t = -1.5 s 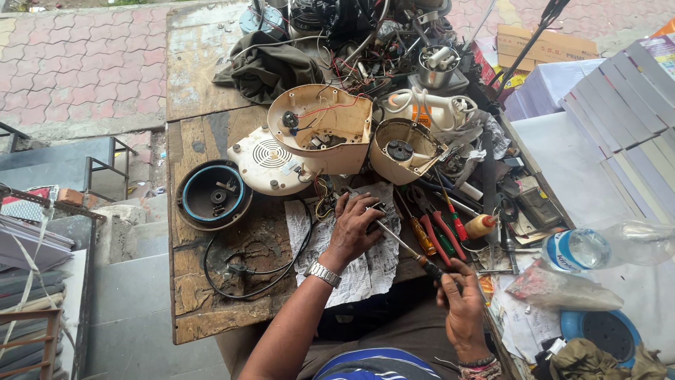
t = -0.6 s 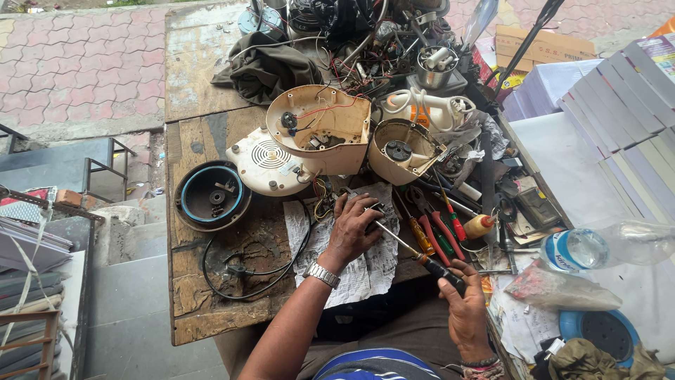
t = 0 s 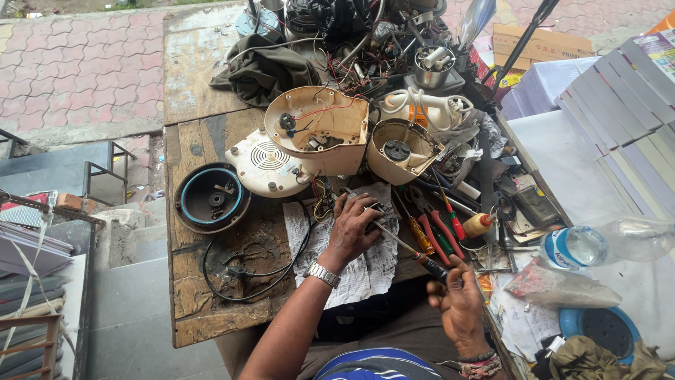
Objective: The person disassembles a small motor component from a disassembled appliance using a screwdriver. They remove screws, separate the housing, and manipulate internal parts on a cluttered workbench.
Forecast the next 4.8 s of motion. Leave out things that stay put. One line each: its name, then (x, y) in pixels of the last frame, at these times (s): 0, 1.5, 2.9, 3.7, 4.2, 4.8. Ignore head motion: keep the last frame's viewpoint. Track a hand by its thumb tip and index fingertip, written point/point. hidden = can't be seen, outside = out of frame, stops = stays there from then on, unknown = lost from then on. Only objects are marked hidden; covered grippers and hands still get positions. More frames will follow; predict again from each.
black-handled screwdriver: (422, 259) (419, 259) (417, 260) (437, 248) (399, 223) (390, 214)
left hand: (379, 232)/(379, 217) (378, 233)/(378, 220) (377, 233)/(377, 219) (378, 233)/(366, 187) (377, 232)/(365, 184) (374, 230)/(366, 181)
right hand: (459, 276)/(453, 263) (443, 278)/(454, 256) (451, 281)/(450, 265) (446, 276)/(451, 263) (401, 246)/(403, 231) (368, 231)/(366, 217)

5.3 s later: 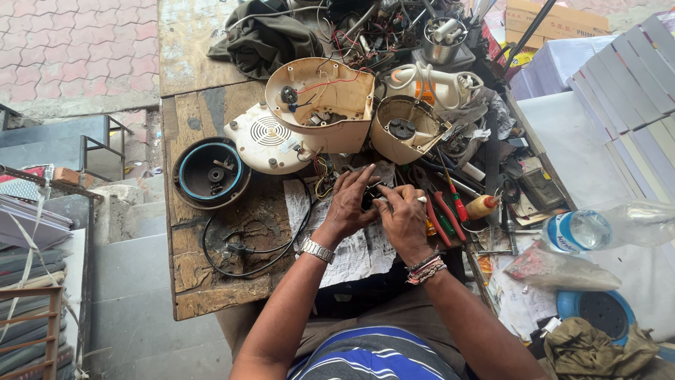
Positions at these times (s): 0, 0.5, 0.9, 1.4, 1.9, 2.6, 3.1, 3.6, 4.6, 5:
small electric motor: (367, 194) (368, 194) (367, 197) (367, 196) (369, 195) (363, 182) (356, 181) (355, 181) stops
long thin screw: hidden hidden (376, 197) (374, 198) (390, 209) (366, 246) stops
left hand: (378, 205)/(372, 162) (374, 205)/(373, 164) (375, 207)/(373, 165) (377, 209)/(372, 165) (380, 212)/(373, 166) (373, 189)/(366, 158) (365, 181)/(357, 154) (361, 180)/(354, 155) (361, 178)/(353, 154) (359, 171)/(350, 148)
right hand: (373, 202)/(381, 187) (369, 199)/(381, 189) (371, 200)/(379, 196) (378, 204)/(386, 202) (399, 221)/(406, 221) (369, 223)/(368, 220) (360, 201)/(365, 204) (361, 201)/(367, 203) (361, 200)/(366, 201) (401, 245)/(413, 226)

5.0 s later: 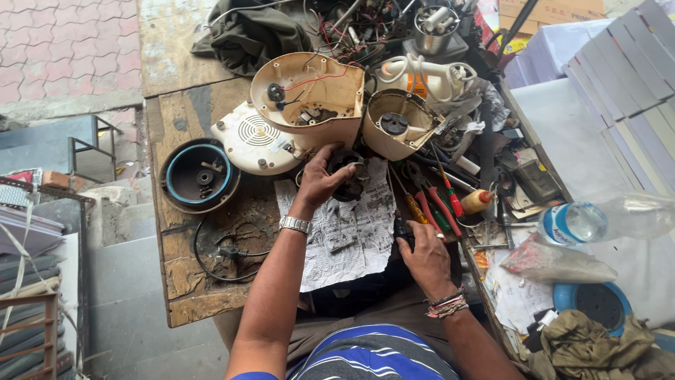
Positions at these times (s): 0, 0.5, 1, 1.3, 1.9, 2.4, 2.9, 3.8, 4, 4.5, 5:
black-handled screwdriver: (399, 218) (431, 216) (419, 219) (417, 211) (415, 211) (412, 203) (412, 204) (413, 218) (415, 207) (407, 208) (400, 214)
right hand: (399, 242)/(410, 223) (437, 229)/(448, 211) (435, 223)/(451, 200) (436, 214)/(450, 197) (427, 215)/(447, 204) (435, 213)/(455, 207) (420, 210)/(435, 198) (406, 209)/(409, 188) (408, 205)/(425, 177) (420, 198)/(426, 182) (412, 209)/(418, 180)

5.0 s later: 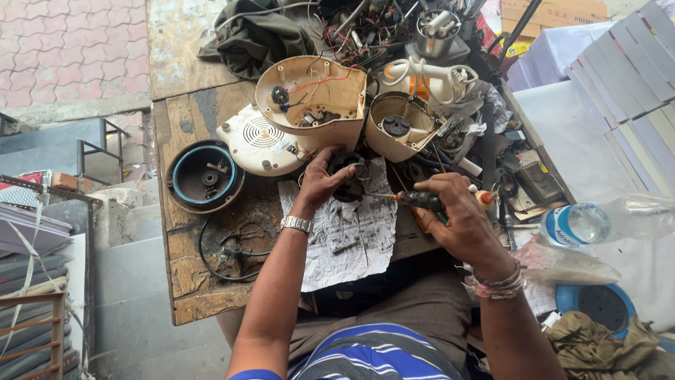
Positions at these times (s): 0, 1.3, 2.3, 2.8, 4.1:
black-handled screwdriver: (407, 197) (412, 200) (413, 204) (411, 204) (401, 220)
right hand: (413, 209)/(419, 181) (426, 204)/(437, 180) (426, 203)/(432, 182) (419, 217)/(427, 189) (413, 242)/(404, 230)

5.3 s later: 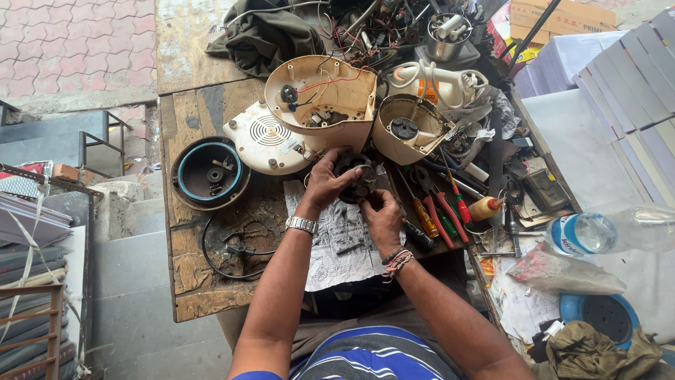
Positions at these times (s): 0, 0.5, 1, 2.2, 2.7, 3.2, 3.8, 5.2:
small electric motor: (355, 177) (354, 178) (352, 178) (371, 200) (373, 205) (372, 203) (375, 189) (356, 186)
long thin screw: (367, 197) (368, 194) (355, 242) hidden hidden hidden hidden hidden
left hand: (361, 172)/(351, 149) (359, 172)/(350, 149) (358, 173)/(350, 150) (381, 217)/(379, 186) (359, 221)/(376, 177) (364, 197)/(384, 173) (375, 215)/(377, 176) (356, 200)/(347, 171)
right hand: (360, 197)/(366, 196) (369, 196)/(375, 196) (358, 238)/(363, 237) (387, 238)/(390, 228) (356, 229)/(399, 186) (355, 225)/(392, 189) (377, 212)/(396, 164) (363, 203)/(365, 157)

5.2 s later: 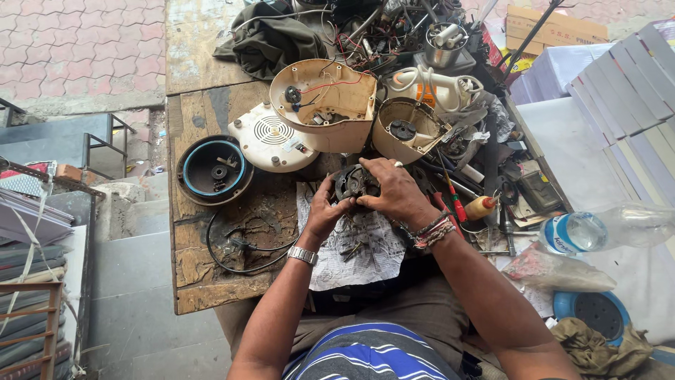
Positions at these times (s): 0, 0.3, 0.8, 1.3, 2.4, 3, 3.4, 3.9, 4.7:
black-handled screwdriver: (406, 227) (406, 227) hidden hidden hidden (393, 227) (396, 231) (402, 229) (422, 207)
small electric motor: (354, 186) (356, 186) (354, 189) (354, 189) (350, 189) (340, 178) (358, 198) (353, 206) (371, 213)
left hand: (354, 200)/(345, 173) (354, 201)/(345, 172) (351, 202)/(339, 169) (370, 223)/(336, 176) (369, 210)/(347, 178) (357, 201)/(336, 171) (358, 223)/(353, 183) (361, 226)/(331, 182) (372, 238)/(355, 181)
right hand: (361, 203)/(363, 158) (360, 203)/(362, 160) (360, 204)/(362, 168) (353, 199)/(363, 159) (352, 216)/(347, 170) (388, 254)/(394, 227) (396, 248)/(401, 222) (409, 243)/(409, 220) (417, 210)/(423, 197)

